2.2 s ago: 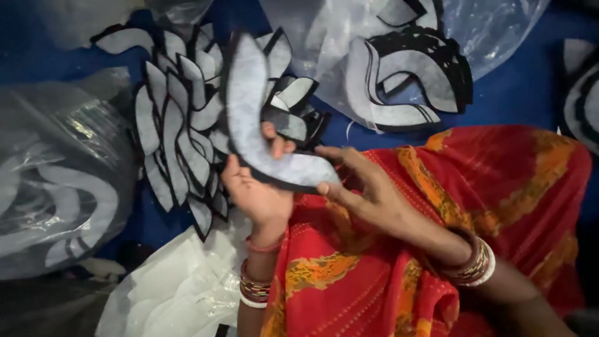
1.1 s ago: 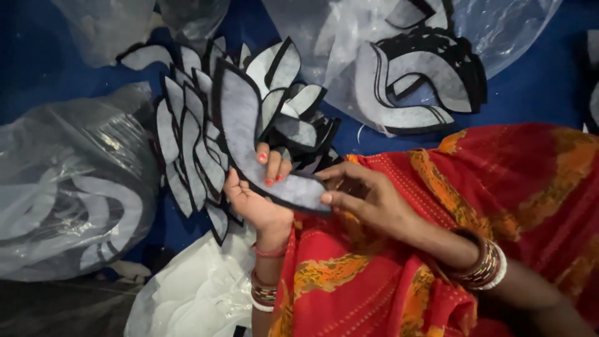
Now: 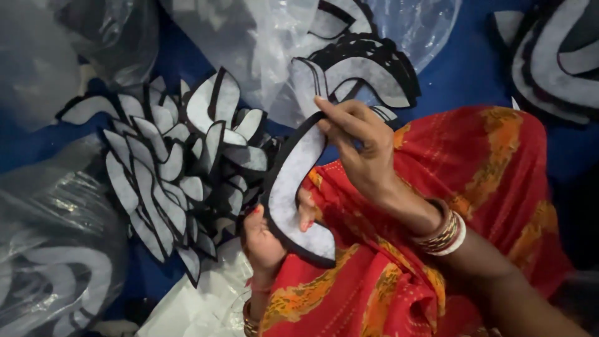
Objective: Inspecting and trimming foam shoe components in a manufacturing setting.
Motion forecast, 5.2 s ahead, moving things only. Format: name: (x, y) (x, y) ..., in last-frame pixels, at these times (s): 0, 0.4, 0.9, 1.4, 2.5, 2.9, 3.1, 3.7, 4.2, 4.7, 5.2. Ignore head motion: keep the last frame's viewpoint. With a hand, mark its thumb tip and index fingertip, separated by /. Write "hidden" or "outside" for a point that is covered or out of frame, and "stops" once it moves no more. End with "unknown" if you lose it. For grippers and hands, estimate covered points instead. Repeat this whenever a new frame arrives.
curved grey foam piece with black border: hidden (282, 224) (264, 189) (250, 191) hidden hidden hidden hidden hidden hidden hidden
curved grey foam piece with black border: (283, 192) (262, 182) (195, 192) (111, 205) stops
curved grey foam piece with black border: (304, 89) (304, 89) (306, 95) (308, 101) (228, 175) (227, 176) (228, 177) (179, 202) (176, 200) (190, 204) (267, 191)
left hand: (255, 209)/(277, 188) (245, 199)/(262, 175) (242, 193)/(264, 173) (226, 196)/(249, 168) (213, 197)/(243, 161) (210, 201)/(240, 159) (213, 200)/(245, 161) (169, 215)/(184, 185) (174, 215)/(183, 188) (181, 216)/(194, 192) (244, 202)/(274, 186)
right hand: (322, 128)/(315, 104) (271, 170)/(243, 160) (270, 89)/(267, 66) (338, 131)/(345, 105) (275, 191)/(263, 180) (274, 194)/(261, 181) (275, 196)/(263, 184) (273, 222)/(266, 191) (273, 221)/(262, 196) (274, 228)/(259, 203) (305, 152)/(302, 142)

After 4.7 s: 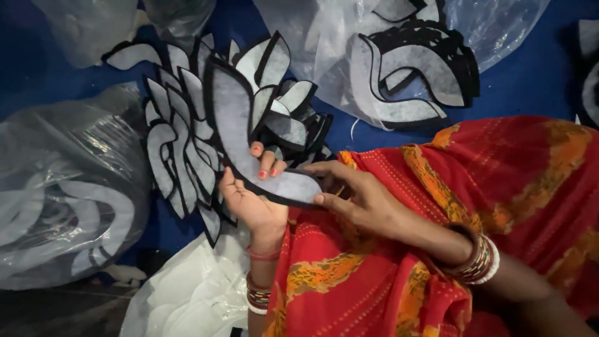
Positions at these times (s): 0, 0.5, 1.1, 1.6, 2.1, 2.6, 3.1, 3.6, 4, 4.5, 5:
curved grey foam piece with black border: hidden hidden hidden (306, 163) (296, 159) (292, 155) (310, 97) (304, 141) (311, 148) (312, 124) hidden
curved grey foam piece with black border: (241, 157) (307, 159) (317, 159) (249, 147) (161, 131) stops
curved grey foam piece with black border: (365, 95) (365, 95) (365, 95) (365, 95) (368, 82) (387, 80) (324, 134) (340, 140) (356, 114) (328, 132) (328, 133)
left hand: (228, 168)/(244, 147) (290, 167)/(324, 157) (291, 169)/(303, 163) (307, 178)/(314, 157) (277, 163)/(303, 139) (270, 159)/(298, 128) (291, 148)/(326, 131) (287, 163)/(308, 143) (288, 163)/(310, 144) (302, 160)/(331, 135) (304, 159)/(333, 136)
right hand: (316, 199)/(306, 170) (367, 127)/(365, 116) (376, 118)/(381, 91) (149, 167)/(125, 149) (368, 107)/(383, 90) (382, 112)/(404, 90) (343, 146)/(346, 134) (330, 160)/(370, 123) (363, 134)/(373, 118) (337, 150)/(344, 122) (335, 152)/(339, 126)

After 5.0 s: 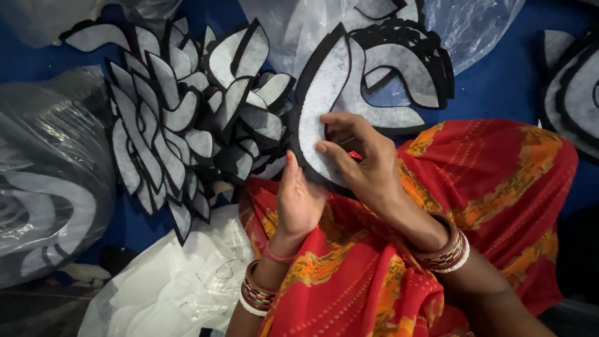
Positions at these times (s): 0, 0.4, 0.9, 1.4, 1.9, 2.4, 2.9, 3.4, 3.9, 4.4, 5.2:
curved grey foam piece with black border: (314, 126) (313, 126) (298, 130) (224, 143) (218, 144) (214, 139) (201, 141) (288, 163) (306, 174) (323, 162) (317, 152)
left hand: (288, 153)/(318, 130) (290, 157)/(319, 135) (274, 155)/(305, 134) (208, 149)/(232, 134) (208, 155)/(233, 150) (206, 153)/(228, 157) (195, 159)/(218, 158) (265, 166)/(306, 158) (280, 182)/(311, 146) (299, 176)/(325, 137) (306, 162)/(323, 144)
right hand: (321, 146)/(326, 119) (322, 147)/(328, 119) (315, 157)/(321, 124) (307, 205)/(304, 151) (296, 222)/(291, 154) (291, 226)/(288, 164) (295, 227)/(285, 170) (365, 168)/(367, 118) (398, 117)/(385, 101) (373, 104)/(370, 80) (375, 92)/(377, 72)

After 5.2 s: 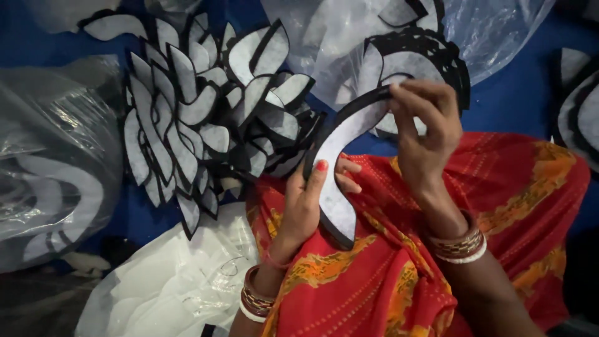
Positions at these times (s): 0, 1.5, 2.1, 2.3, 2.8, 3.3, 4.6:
curved grey foam piece with black border: hidden (303, 159) (302, 114) (302, 114) (305, 115) hidden hidden
curved grey foam piece with black border: (329, 154) (183, 136) stops
curved grey foam piece with black border: (371, 75) (416, 82) (318, 134) (318, 133) (317, 137) (319, 139) (241, 150)
left hand: (322, 162)/(338, 147) (269, 159)/(318, 147) (279, 157)/(321, 137) (282, 157)/(323, 138) (285, 155)/(329, 138) (293, 155)/(336, 140) (222, 151)/(248, 129)
right hand: (394, 99)/(398, 81) (422, 102)/(425, 104) (330, 157)/(331, 146) (330, 157)/(332, 146) (330, 164)/(330, 152) (330, 165)/(331, 153) (318, 214)/(313, 164)

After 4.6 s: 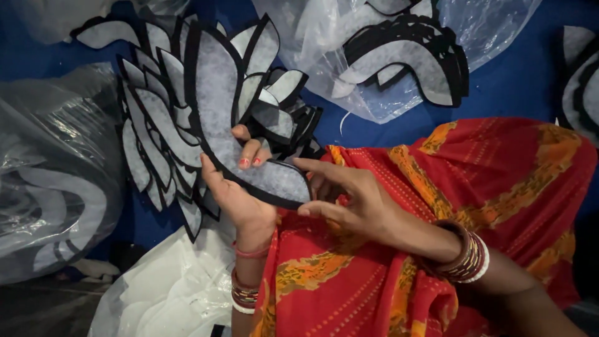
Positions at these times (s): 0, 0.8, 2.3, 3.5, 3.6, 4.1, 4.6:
curved grey foam piece with black border: (225, 150) (239, 142) (316, 166) (272, 142) (273, 143) (185, 119) (108, 125)
left hand: (201, 153)/(227, 128) (212, 156)/(241, 133) (291, 162)/(345, 150) (240, 164)/(275, 120) (236, 162)/(272, 119) (276, 161)/(286, 140) (240, 154)/(274, 126)
right hand: (305, 213)/(297, 160) (317, 180)/(307, 155) (390, 96)/(380, 94) (308, 212)/(312, 168) (306, 212)/(311, 165) (230, 208)/(244, 123) (422, 58)/(455, 17)

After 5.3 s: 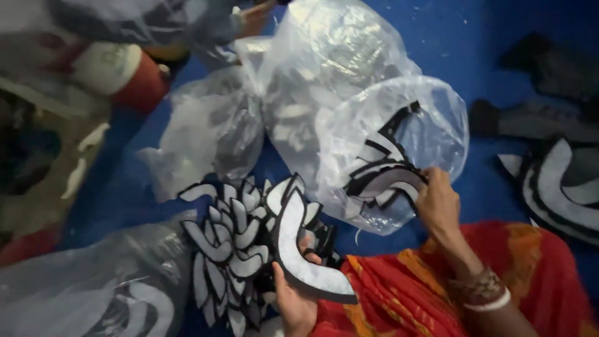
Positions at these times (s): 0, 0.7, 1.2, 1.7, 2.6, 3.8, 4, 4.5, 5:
curved grey foam piece with black border: (398, 175) (347, 275) (317, 243) (313, 244) (315, 244) (292, 248) (278, 249) (278, 246) (271, 247)
left hand: (273, 263)/(302, 243) (330, 257)/(348, 248) (300, 249)/(321, 226) (297, 252)/(306, 220) (302, 251)/(313, 221) (269, 244)/(293, 221) (261, 253)/(276, 226) (264, 254)/(276, 229) (258, 254)/(268, 236)
right hand: (422, 184)/(426, 172) (367, 263)/(352, 254) (340, 282)/(347, 244) (339, 284)/(339, 242) (344, 285)/(341, 251) (344, 293)/(344, 254) (341, 295)/(341, 247) (337, 301)/(336, 251) (337, 295)/(342, 267)

